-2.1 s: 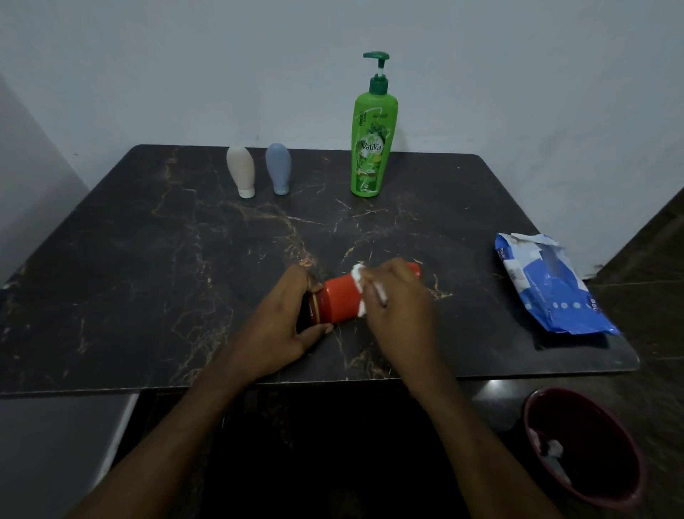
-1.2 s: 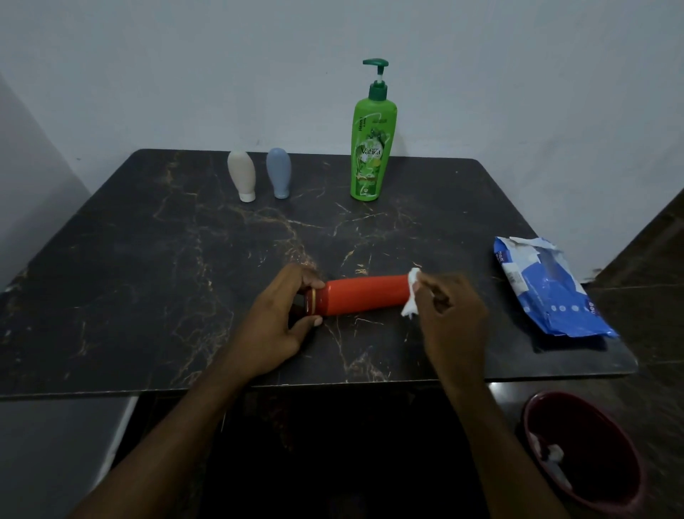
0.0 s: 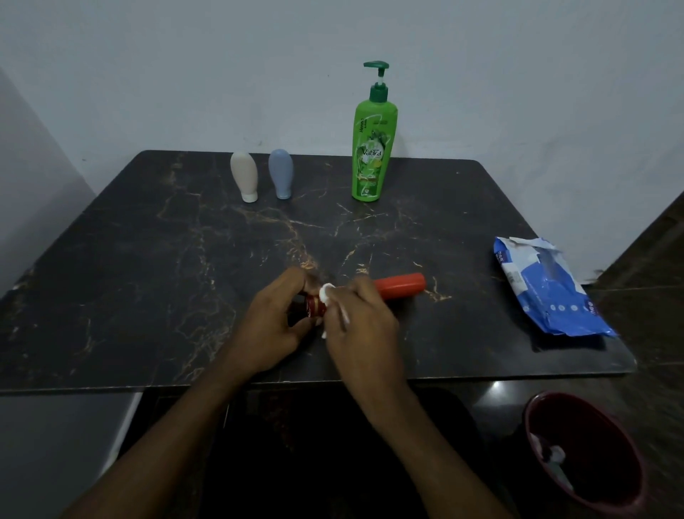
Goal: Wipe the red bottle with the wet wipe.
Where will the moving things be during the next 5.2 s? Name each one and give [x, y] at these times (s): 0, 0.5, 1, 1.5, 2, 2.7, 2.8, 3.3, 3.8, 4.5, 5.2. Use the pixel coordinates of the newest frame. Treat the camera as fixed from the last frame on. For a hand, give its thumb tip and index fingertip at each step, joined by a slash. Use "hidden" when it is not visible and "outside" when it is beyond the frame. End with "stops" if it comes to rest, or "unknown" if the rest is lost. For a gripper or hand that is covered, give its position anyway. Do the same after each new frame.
red bottle: [374, 289] [367, 298] [372, 298] [368, 297] [370, 295] [375, 295] [368, 295] [382, 293] [359, 302] [388, 292] [371, 298]
white wet wipe: [328, 296] [405, 304] [363, 317] [425, 297] [340, 316] [325, 304] [358, 302] [332, 291] [363, 274] [328, 287] [425, 288]
left hand: [316, 318]/[318, 296] [311, 316]/[318, 302] [334, 330]/[333, 311] [332, 327]/[333, 279] [332, 327]/[331, 276] [331, 330]/[331, 283] [333, 329]/[331, 280] [331, 330]/[331, 288] [336, 331]/[326, 294] [334, 331]/[326, 298] [334, 330]/[325, 292]
right hand: [333, 302]/[326, 292] [417, 296]/[413, 282] [364, 314]/[363, 297] [429, 284]/[430, 290] [342, 310]/[340, 302] [331, 303]/[325, 305] [357, 293]/[351, 291] [340, 299]/[334, 286] [364, 287]/[364, 270] [328, 292]/[328, 278] [432, 286]/[432, 272]

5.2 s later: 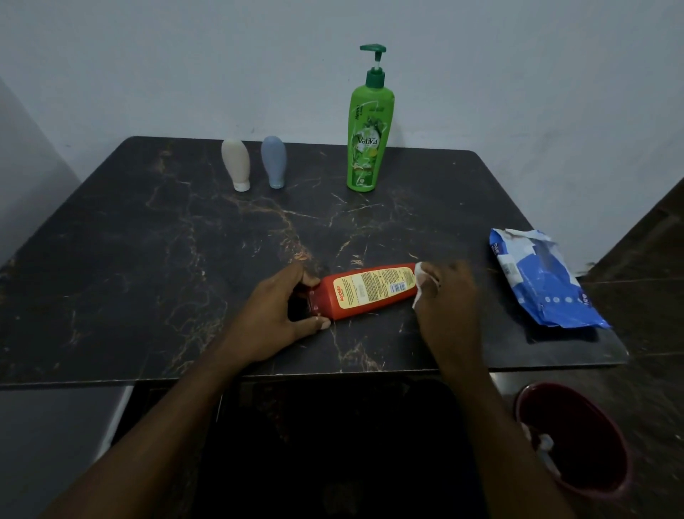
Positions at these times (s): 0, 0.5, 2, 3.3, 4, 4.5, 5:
red bottle: [366, 290] [367, 291] [366, 293] [360, 292] [331, 252] [348, 278] [344, 277]
white wet wipe: [420, 280] [421, 281] [334, 282] [332, 281] [357, 308] [397, 296] [362, 253]
left hand: [328, 322]/[318, 284] [327, 322]/[320, 284] [331, 318]/[328, 297] [331, 318]/[323, 294] [342, 214]/[341, 205] [367, 276]/[360, 248] [367, 292]/[354, 252]
right hand: [427, 278]/[428, 264] [424, 274]/[423, 264] [342, 301]/[336, 267] [339, 294]/[332, 265] [356, 284]/[351, 279] [401, 286]/[392, 274] [364, 264]/[365, 247]

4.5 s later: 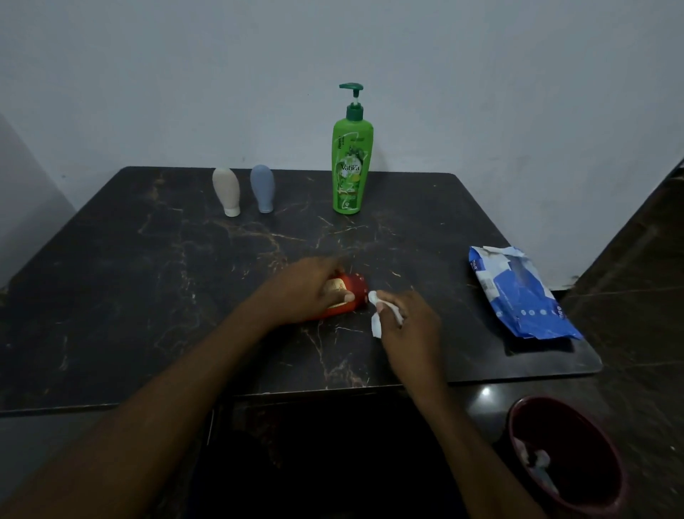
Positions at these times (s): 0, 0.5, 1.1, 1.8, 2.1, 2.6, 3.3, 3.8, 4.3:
red bottle: [333, 296] [330, 296] [332, 297] [336, 301] [338, 301] [336, 296] [329, 288] [309, 275] [307, 276]
white wet wipe: [379, 312] [347, 273] [349, 274] [361, 295] [352, 281] [353, 274] [378, 315] [343, 247] [348, 252]
left hand: [352, 294]/[345, 268] [352, 309]/[339, 272] [353, 315]/[335, 276] [350, 312]/[341, 275] [352, 314]/[331, 281] [355, 312]/[325, 284] [356, 307]/[320, 269] [330, 293]/[306, 251] [331, 292]/[305, 252]
right hand: [383, 303]/[374, 292] [349, 283]/[350, 266] [349, 278]/[348, 270] [366, 304]/[360, 295] [358, 277]/[361, 281] [356, 280]/[355, 277] [377, 305]/[364, 298] [340, 233]/[331, 220] [340, 235]/[331, 220]

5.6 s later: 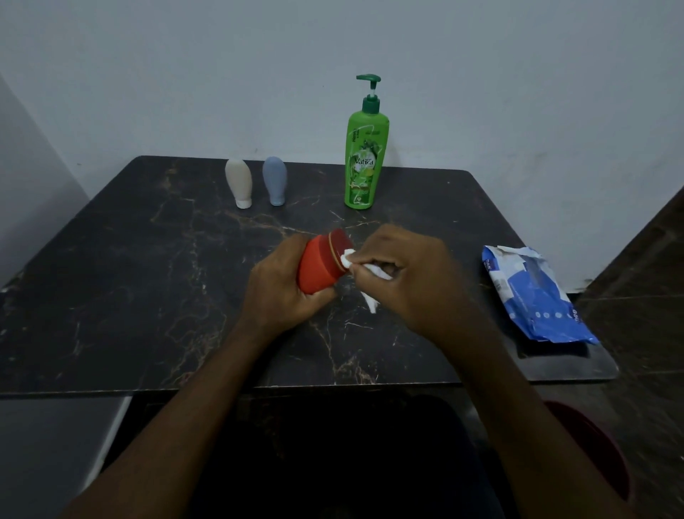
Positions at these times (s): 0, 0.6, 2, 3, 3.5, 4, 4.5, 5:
red bottle: [315, 266] [316, 262] [259, 268] [273, 267] [273, 267] [271, 268] [272, 269] [266, 271]
white wet wipe: [366, 274] [360, 287] [359, 294] [327, 263] [322, 272] [333, 278] [333, 280] [332, 268]
left hand: [338, 285]/[314, 245] [338, 278]/[312, 247] [234, 235]/[268, 244] [247, 243]/[278, 258] [253, 242]/[275, 265] [248, 243]/[270, 264] [247, 243]/[271, 262] [242, 241]/[264, 257]
right hand: [354, 262]/[351, 256] [357, 263]/[348, 265] [362, 274]/[357, 261] [338, 260]/[333, 254] [330, 270]/[319, 261] [335, 260]/[329, 257] [341, 262]/[334, 255] [346, 260]/[345, 230]

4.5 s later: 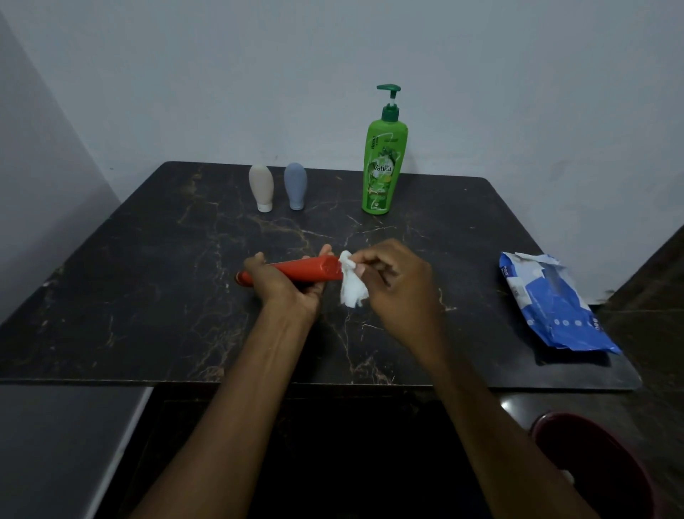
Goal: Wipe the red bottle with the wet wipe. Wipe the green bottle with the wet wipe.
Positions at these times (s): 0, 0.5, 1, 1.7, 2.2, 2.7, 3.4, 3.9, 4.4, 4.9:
red bottle: [292, 271] [286, 272] [289, 270] [292, 268] [300, 248] [351, 208] [343, 168] [341, 164] [339, 163] [341, 169]
white wet wipe: [352, 281] [351, 270] [346, 274] [355, 270] [359, 270] [360, 259] [347, 200] [341, 197] [340, 198] [374, 182]
left hand: [270, 245]/[291, 264] [265, 243]/[285, 259] [267, 241]/[287, 258] [269, 242]/[294, 252] [311, 210]/[285, 230] [354, 210]/[335, 180] [339, 165]/[339, 138] [332, 159]/[333, 135] [331, 157]/[332, 133] [363, 138]/[356, 88]
right hand: [360, 264]/[354, 258] [365, 263]/[364, 234] [354, 280]/[350, 256] [354, 270]/[357, 261] [364, 271]/[359, 260] [363, 255]/[362, 251] [348, 193]/[348, 193] [342, 191]/[345, 193] [340, 193]/[342, 195] [379, 182]/[377, 177]

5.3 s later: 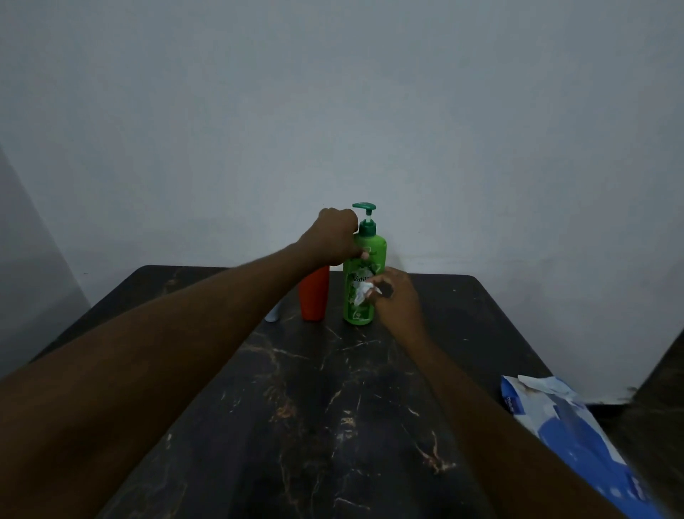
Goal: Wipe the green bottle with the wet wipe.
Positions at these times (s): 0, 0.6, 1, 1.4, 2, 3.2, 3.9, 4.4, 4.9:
green pump bottle: [363, 277] [370, 280] [372, 309] [360, 407] [365, 419] [358, 437] stops
white wet wipe: [363, 291] [376, 292] [422, 335] [424, 424] [421, 418] [430, 449] [413, 456] [339, 481] [301, 486]
left hand: [368, 256]/[349, 236] [378, 259]/[362, 242] [356, 267]/[330, 279] [317, 396]/[311, 399] [304, 418]/[307, 400] [290, 467]/[292, 446] stops
right hand: [366, 292]/[368, 286] [380, 290]/[380, 289] [426, 333]/[424, 324] [432, 427]/[422, 415] [425, 411]/[420, 410] [435, 447]/[438, 428] [422, 452]/[423, 448] [339, 484]/[340, 467] [306, 488]/[306, 473]

